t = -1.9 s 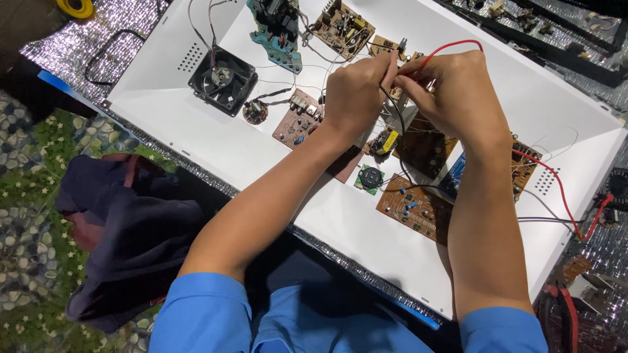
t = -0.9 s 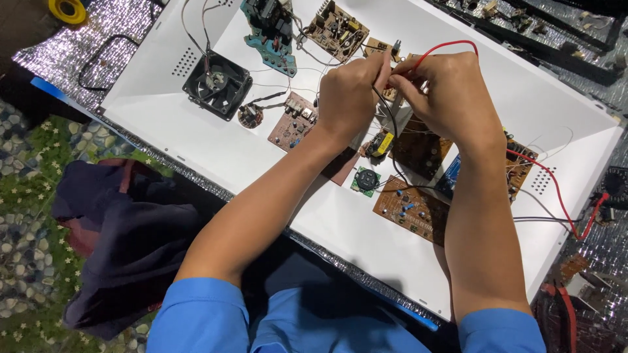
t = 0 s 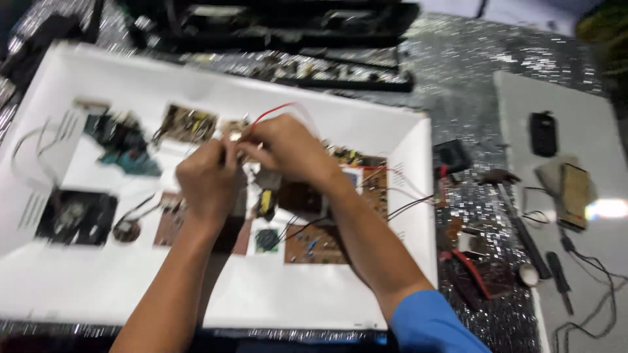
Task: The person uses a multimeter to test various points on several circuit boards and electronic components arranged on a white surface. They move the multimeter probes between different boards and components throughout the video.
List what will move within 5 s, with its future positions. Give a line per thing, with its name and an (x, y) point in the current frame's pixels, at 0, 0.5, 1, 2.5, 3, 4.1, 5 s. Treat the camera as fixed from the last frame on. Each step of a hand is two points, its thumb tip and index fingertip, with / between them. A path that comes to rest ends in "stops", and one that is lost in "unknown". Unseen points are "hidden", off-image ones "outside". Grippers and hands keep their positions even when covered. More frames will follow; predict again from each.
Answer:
red multimeter probe: (245, 134) (246, 143) (247, 144) (249, 153) (250, 153) (256, 150) (258, 148)
black multimeter probe: (224, 160) (222, 167) (220, 167) (228, 162) (229, 162) (235, 169) (235, 168)
left hand: (225, 138)/(226, 162) (232, 140)/(230, 160) (230, 138)/(227, 160) (228, 143)/(233, 160) (230, 144)/(236, 158) (240, 146)/(242, 159) (235, 145)/(239, 162)
right hand: (241, 150)/(243, 145) (244, 160)/(248, 157) (245, 160)/(249, 158) (241, 162)/(245, 158) (242, 161)/(244, 156) (250, 158)/(249, 153) (251, 156)/(249, 150)

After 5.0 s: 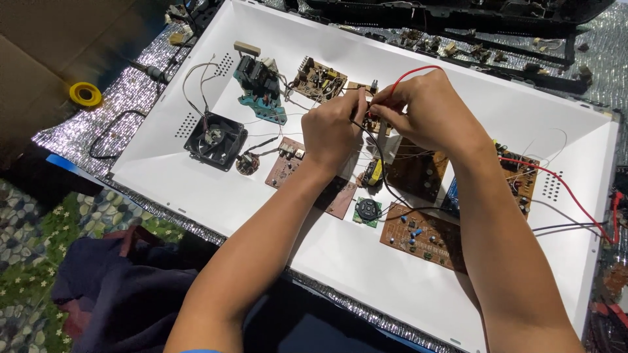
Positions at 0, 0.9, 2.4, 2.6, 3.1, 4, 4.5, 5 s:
red multimeter probe: (385, 102) (383, 103) (383, 103) (385, 102) (387, 104) (393, 101) (428, 72) (465, 51)
black multimeter probe: (353, 119) (353, 118) (355, 118) (355, 119) (357, 120) (350, 119) (338, 116) (332, 117)
left hand: (362, 92)/(359, 114) (362, 92)/(358, 116) (363, 95)/(360, 107) (363, 94)/(363, 108) (365, 93)/(365, 107) (361, 91)/(360, 108) (357, 86)/(352, 106) (355, 77)/(353, 112)
right hand: (374, 109)/(373, 103) (374, 110)/(376, 108) (376, 113)/(377, 110) (379, 112)/(385, 115) (384, 113)/(394, 121) (383, 109)/(384, 108) (422, 69)/(422, 77) (465, 44)/(453, 58)

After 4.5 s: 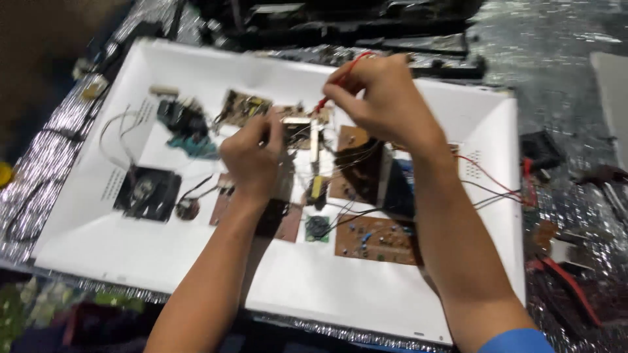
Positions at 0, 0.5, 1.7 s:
red multimeter probe: (334, 89) (362, 65) (350, 67)
black multimeter probe: (265, 142) (257, 146) (291, 92)
left hand: (275, 111)/(277, 130) (270, 104)/(276, 137) (303, 58)/(295, 83)
right hand: (327, 88)/(330, 95) (359, 59)/(354, 73) (344, 64)/(343, 73)

